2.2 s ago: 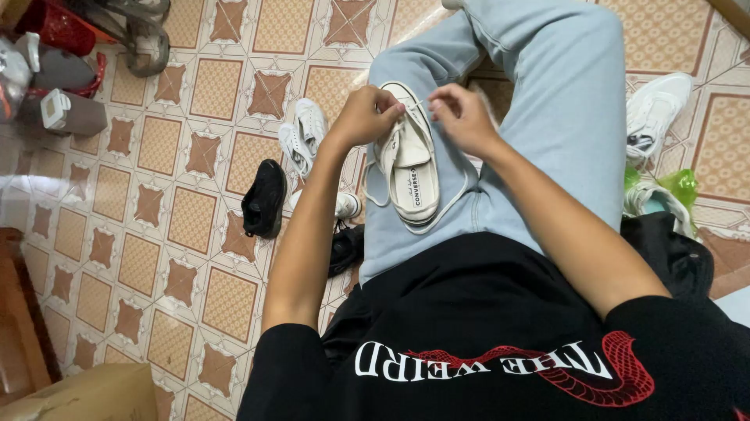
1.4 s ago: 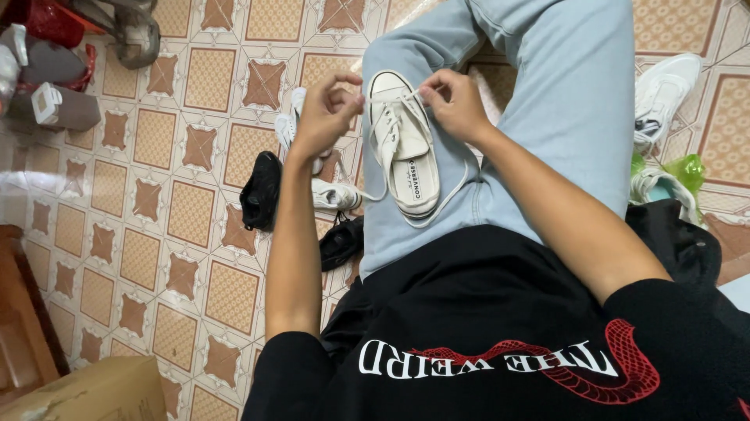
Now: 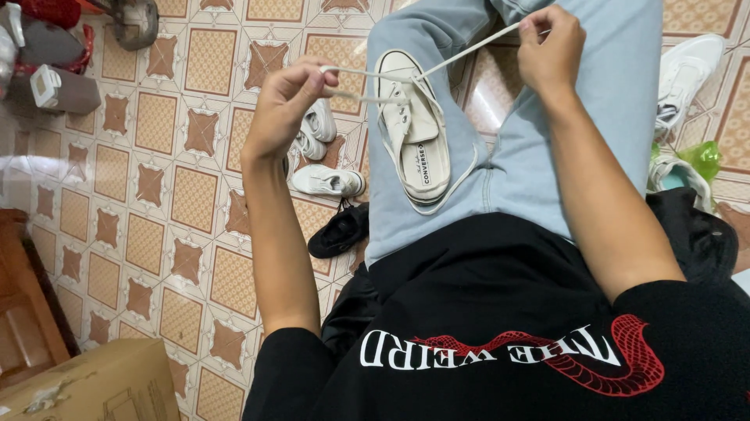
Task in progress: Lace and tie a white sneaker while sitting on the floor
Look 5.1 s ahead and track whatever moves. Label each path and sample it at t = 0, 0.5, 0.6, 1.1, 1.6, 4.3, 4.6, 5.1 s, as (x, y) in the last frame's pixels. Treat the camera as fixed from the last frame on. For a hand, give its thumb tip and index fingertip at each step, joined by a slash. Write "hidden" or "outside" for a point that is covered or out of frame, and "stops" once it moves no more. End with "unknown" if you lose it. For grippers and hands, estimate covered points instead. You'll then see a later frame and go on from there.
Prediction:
white Converse mule sneaker: (412, 129) (412, 129) (412, 129) (414, 135) (425, 130) (419, 143) (417, 146) (423, 142)
white shoelace: (408, 81) (410, 83) (411, 84) (405, 89) (424, 82) (483, 112) (461, 109) (463, 102)
left hand: (326, 79)/(335, 86) (344, 73)/(352, 78) (352, 69)/(358, 79) (377, 68)/(384, 72) (380, 64)/(391, 70) (438, 101)/(442, 90) (439, 103)/(437, 91) (442, 110)/(439, 98)
right hand: (528, 22)/(526, 26) (466, 52)/(461, 43) (441, 66)/(435, 66) (426, 87)/(427, 94) (463, 55)/(463, 70) (586, 51)/(557, 31) (461, 109)/(473, 105) (477, 102)/(477, 113)

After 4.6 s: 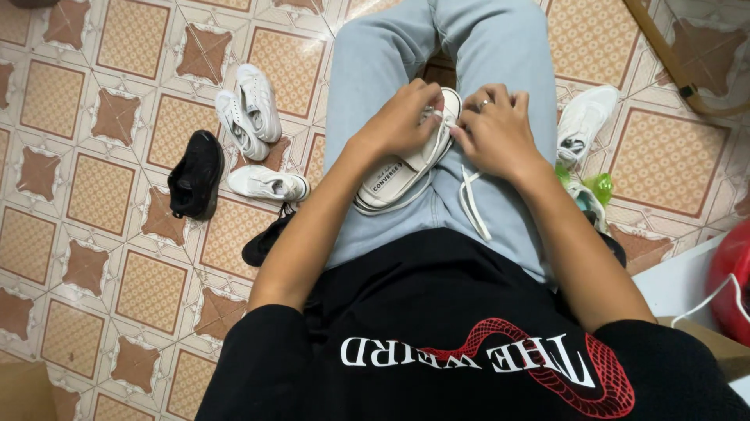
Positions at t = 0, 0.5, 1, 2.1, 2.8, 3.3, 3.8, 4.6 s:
white Converse mule sneaker: (408, 160) (419, 157) (426, 150) (466, 121) (549, 139) outside (549, 201) (558, 211)
white shoelace: (455, 131) (467, 125) (477, 125) (520, 107) (626, 102) hidden (592, 163) (588, 150)
left hand: (436, 122)/(436, 110) (444, 130)/(444, 118) (435, 116)/(424, 112) (436, 86)/(437, 111) (502, 10)/(568, 79) unknown
right hand: (453, 131)/(464, 129) (480, 128)/(478, 138) (505, 130)/(501, 149) outside unknown

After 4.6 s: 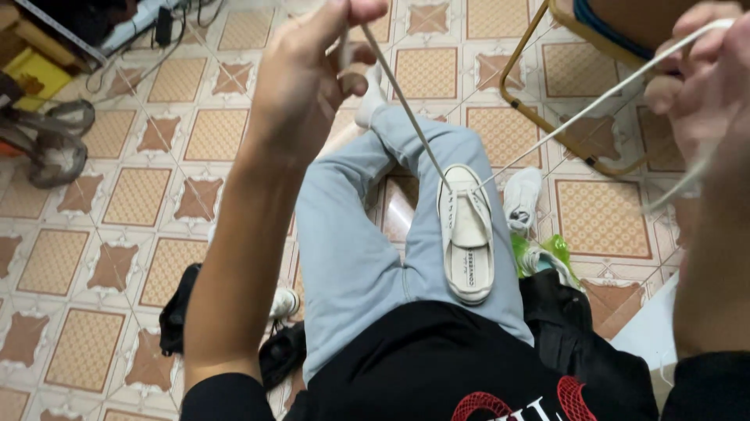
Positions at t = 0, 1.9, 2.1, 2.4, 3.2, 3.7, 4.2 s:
white Converse mule sneaker: (466, 234) hidden hidden hidden (464, 226) (472, 230) (497, 228)
white shoelace: (471, 191) hidden hidden hidden (531, 146) (500, 169) (500, 169)

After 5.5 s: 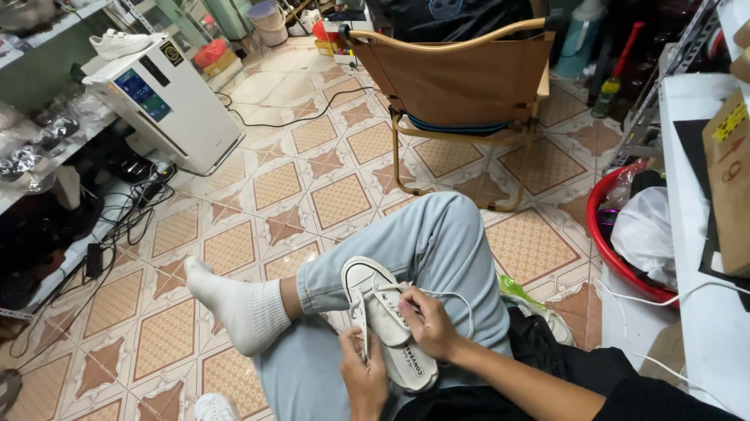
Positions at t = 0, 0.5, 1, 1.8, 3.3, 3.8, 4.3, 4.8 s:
white Converse mule sneaker: (388, 324) (396, 326) (391, 336) (374, 336) (375, 345) (383, 345) stops
white shoelace: (381, 290) (389, 294) (360, 322) (299, 358) (307, 368) (326, 351) (333, 345) (338, 342)
left hand: (375, 342)/(364, 332) (378, 331)/(366, 311) (373, 336)/(372, 329) (370, 333)/(364, 318) (368, 327)/(367, 317) (360, 333)/(360, 327) (345, 347)/(349, 344) (365, 341)/(365, 333)
right hand: (398, 307)/(400, 312) (408, 314)/(410, 318) (406, 319)/(409, 327) (370, 313)/(385, 315) (367, 321)/(380, 325) (372, 325)/(384, 329) (378, 323)/(388, 327) (378, 324)/(387, 329)

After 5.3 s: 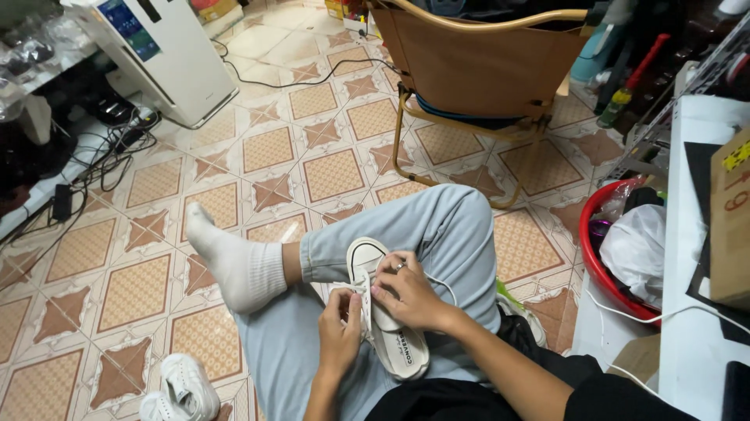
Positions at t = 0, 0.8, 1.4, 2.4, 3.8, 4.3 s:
left hand: (358, 299)/(357, 300) (359, 294)/(350, 279) (355, 294)/(355, 290) (376, 292)/(370, 279) (356, 306)/(358, 300) (364, 296)/(364, 293)

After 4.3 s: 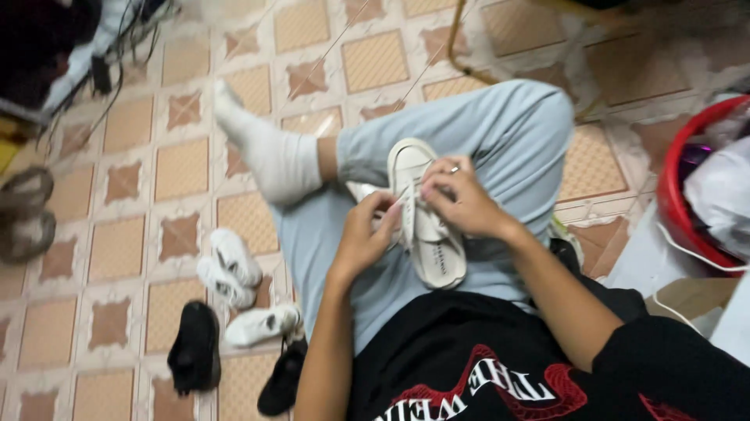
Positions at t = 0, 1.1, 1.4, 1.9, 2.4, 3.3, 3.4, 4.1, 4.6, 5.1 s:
white Converse mule sneaker: (425, 215) (420, 214) (420, 215) (418, 218) (417, 215) (418, 215) (418, 214) (418, 217) (420, 229) (419, 229)
white shoelace: (408, 199) (404, 195) (403, 198) (407, 196) (405, 196) (397, 203) (397, 204) (401, 205) (406, 210) (396, 214)
left hand: (399, 206)/(399, 202) (386, 219)/(386, 230) (382, 237)/(383, 253) (401, 213)/(400, 202) (392, 203)/(396, 200) (364, 218)/(368, 217) (362, 219)/(367, 220) (387, 218)/(388, 209) (400, 211)/(398, 223) (375, 227)/(382, 242)
right hand: (421, 193)/(428, 199) (425, 186)/(435, 193) (426, 182)/(436, 191) (420, 193)/(429, 195) (426, 189)/(432, 191) (413, 196)/(422, 201) (413, 195)/(422, 201) (414, 195)/(426, 203) (411, 207)/(422, 212) (410, 208)/(422, 214)

